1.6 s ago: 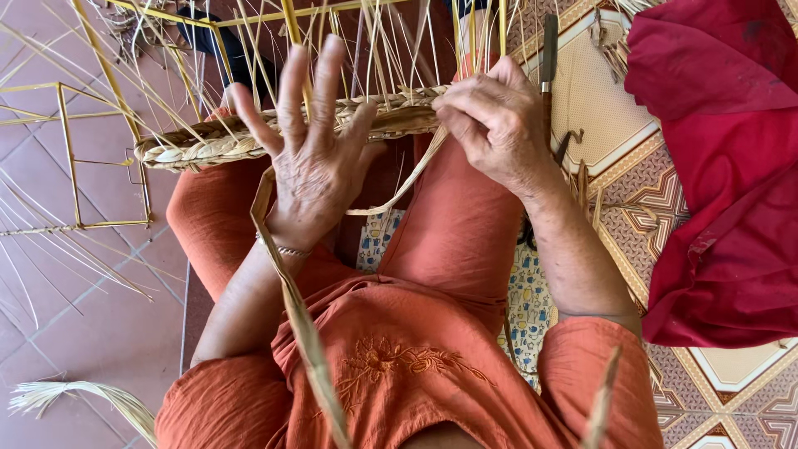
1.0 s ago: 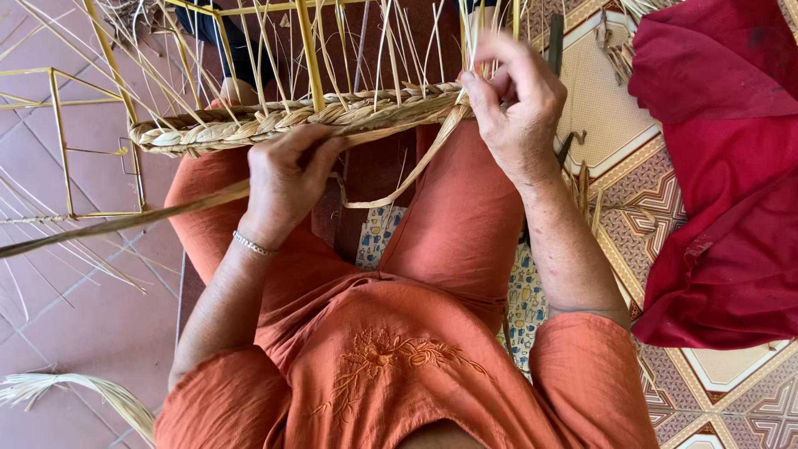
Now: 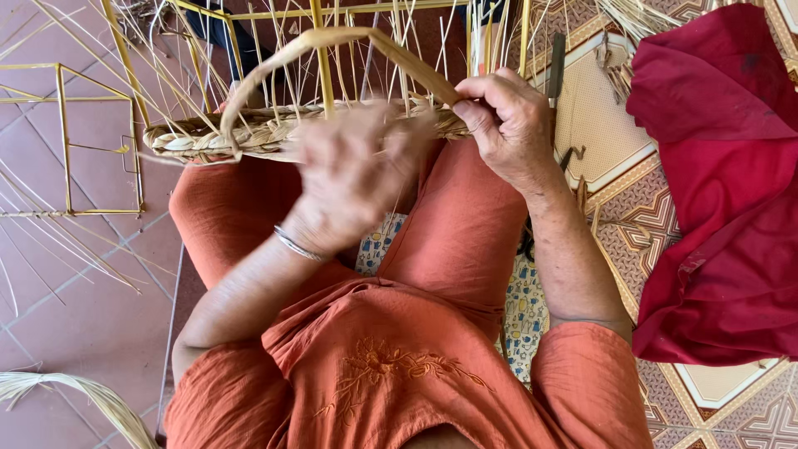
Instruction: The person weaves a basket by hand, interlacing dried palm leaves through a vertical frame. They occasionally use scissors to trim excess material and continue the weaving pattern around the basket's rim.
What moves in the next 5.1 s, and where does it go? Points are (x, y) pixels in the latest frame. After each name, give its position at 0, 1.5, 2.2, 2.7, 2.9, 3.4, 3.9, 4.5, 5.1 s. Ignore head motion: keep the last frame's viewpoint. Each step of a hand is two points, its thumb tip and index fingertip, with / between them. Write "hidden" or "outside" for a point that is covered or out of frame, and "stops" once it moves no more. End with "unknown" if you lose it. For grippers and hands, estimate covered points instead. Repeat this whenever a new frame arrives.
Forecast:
woven basket with yellow wire frame: (330, 115) (338, 116) (357, 105) (377, 114) stops
pale dried leaf strip: hidden hidden (582, 211) (579, 215) (550, 211) (508, 239) (517, 238) (504, 211) (502, 255)
brown twisted leaf strip: hidden hidden hidden hidden hidden (528, 214) (569, 184) (512, 231) (464, 263)
left hand: (400, 110)/(410, 94) (357, 123)/(344, 124) (323, 113)/(312, 111) (422, 165)/(435, 157) (508, 209)/(515, 185) (449, 180)/(462, 184) (485, 185)/(497, 185) (493, 173)/(511, 172) (491, 187)/(504, 204)
right hand: (453, 101)/(457, 96) (438, 86)/(446, 98) (593, 207)/(592, 205) (585, 196)/(588, 196) (543, 199)/(545, 198) (596, 186)/(596, 194) (569, 192)/(576, 193) (514, 236)/(522, 232) (526, 208)/(521, 186)

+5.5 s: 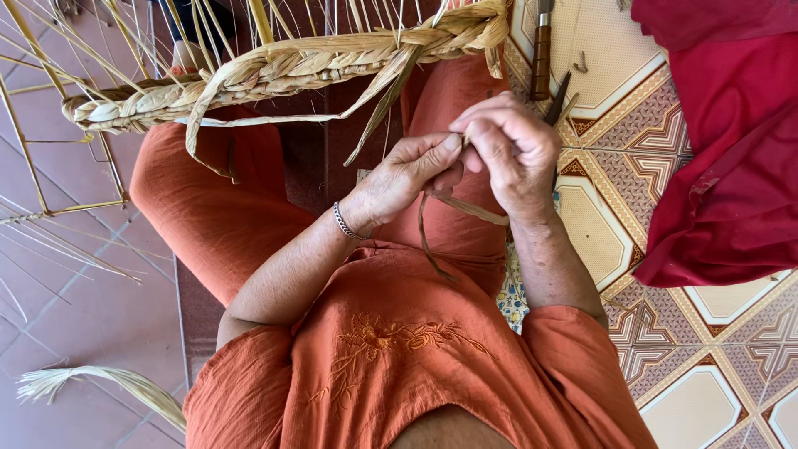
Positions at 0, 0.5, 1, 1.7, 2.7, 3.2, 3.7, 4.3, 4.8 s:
pale dried leaf strip: (471, 208) (508, 98) (460, 113) (472, 113) (372, 142) (329, 240) (324, 216) (348, 174) (90, 130)
brown twisted leaf strip: (430, 256) (455, 212) stops
left hand: (451, 146)/(471, 172) (402, 168)/(414, 184) (366, 173)/(379, 181) (309, 189)/(312, 185) (286, 198)/(293, 176) (305, 183)/(291, 177) (319, 180)/(329, 176) (323, 190)/(325, 177) (65, 204)/(77, 168)
right hand: (484, 118)/(470, 126) (671, 2)/(633, 23) (592, 32)/(573, 45) (712, 28)/(691, 40) (612, 70)/(611, 54) (365, 187)/(364, 175) (340, 159)/(338, 132) (350, 162)/(353, 153) (407, 20)/(414, 6)

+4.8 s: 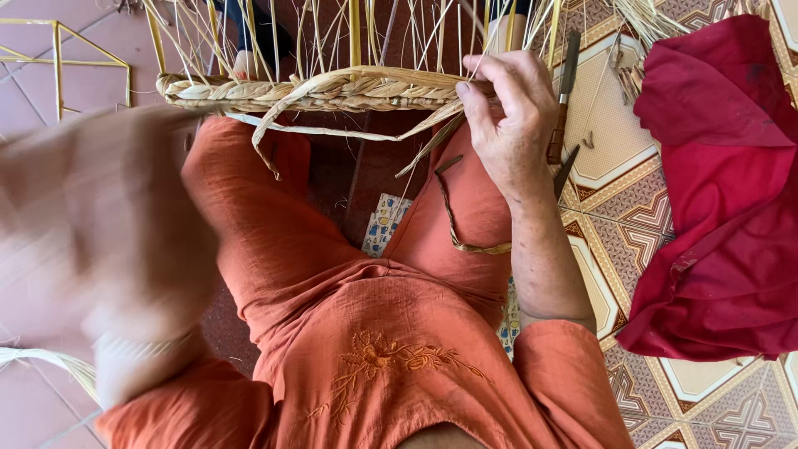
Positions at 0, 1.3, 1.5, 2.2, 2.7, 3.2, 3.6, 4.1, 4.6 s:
pale dried leaf strip: (206, 110) (290, 134) (216, 134) (269, 117) (332, 85) (259, 154) (328, 120) (267, 124) (238, 25)
left hand: (164, 167)/(185, 139) (403, 165)/(386, 168) (376, 150)/(347, 154) (428, 76)/(422, 79) (373, 90)/(412, 106) (388, 103)/(385, 88) (335, 99)/(306, 103) (356, 120)/(360, 102) (326, 115)/(311, 71)
right hand: (464, 80)/(474, 71) (464, 63)/(455, 66) (471, 99)/(461, 87) (465, 82)/(468, 75) (446, 71)/(447, 63) (425, 78)/(441, 86) (432, 59)/(445, 65) (427, 65)/(419, 60) (421, 79)/(426, 79)

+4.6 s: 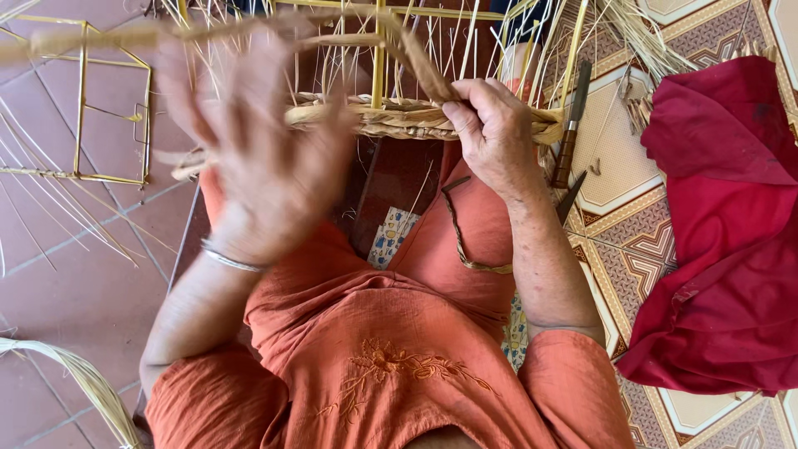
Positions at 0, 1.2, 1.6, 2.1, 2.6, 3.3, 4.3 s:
pale dried leaf strip: (274, 35) (323, 58) (358, 83) (352, 121) (297, 119) (308, 48) (226, 113)
left hand: (355, 129)/(349, 88) (396, 157)/(398, 153) (359, 100)/(359, 68) (333, 130)/(310, 133) (369, 166)/(368, 136) (374, 134)/(383, 112) (366, 120)/(357, 76)
right hand: (443, 100)/(448, 100) (438, 95)/(441, 81) (433, 108)/(434, 101) (441, 75)/(444, 89) (422, 75)/(413, 72) (427, 84)/(435, 82) (413, 106)/(408, 103)

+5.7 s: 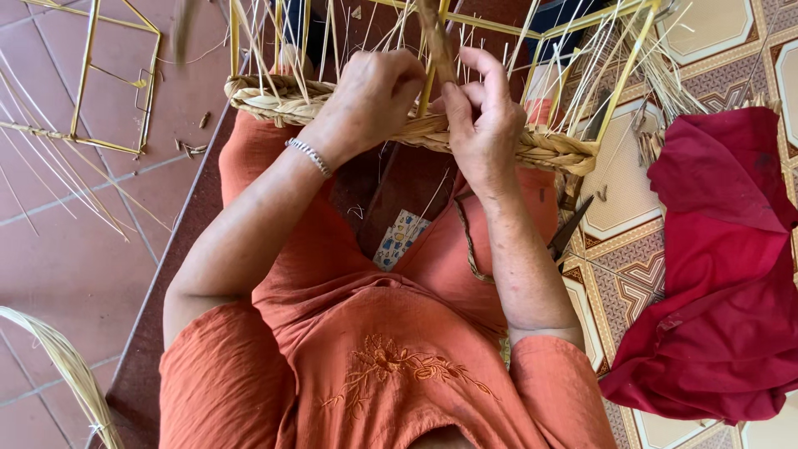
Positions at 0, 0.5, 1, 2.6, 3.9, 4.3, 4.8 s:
woven basket with yellow wire frame: (414, 122) (414, 122) (410, 121) (352, 119) (466, 101) (464, 104) (452, 101)
pale dried leaf strip: (436, 44) (449, 31) (392, 71) hidden hidden hidden hidden
brown twisted leaf strip: (476, 271) (476, 271) (476, 271) (476, 271) (330, 217) (313, 187) (293, 153)
left hand: (418, 78)/(423, 57) (430, 59)/(422, 31) (377, 102)/(368, 105) (280, 105)/(299, 105) (366, 177)/(380, 176) (328, 140)/(318, 130) (427, 105)/(426, 99)
right hand: (448, 82)/(455, 65) (437, 92)/(434, 94) (409, 89)/(434, 98) unknown

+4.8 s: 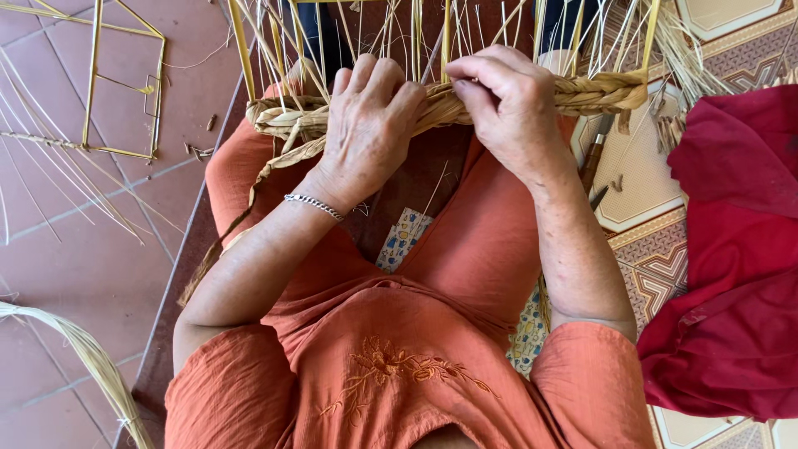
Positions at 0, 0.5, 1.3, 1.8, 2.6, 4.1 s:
brown twisted leaf strip: (293, 156) (338, 137) (359, 10) (313, 136) (338, 146) (342, 80)
left hand: (416, 103)/(415, 97) (362, 157)/(370, 145) (411, 70)/(403, 44) (375, 134)/(401, 130) (336, 154)/(330, 150) (363, 56)/(367, 65)
right hand: (455, 78)/(450, 72) (443, 70)/(427, 77) (438, 92)/(436, 89) (418, 79)/(419, 77) (412, 77)/(430, 88) (414, 74)/(414, 75)

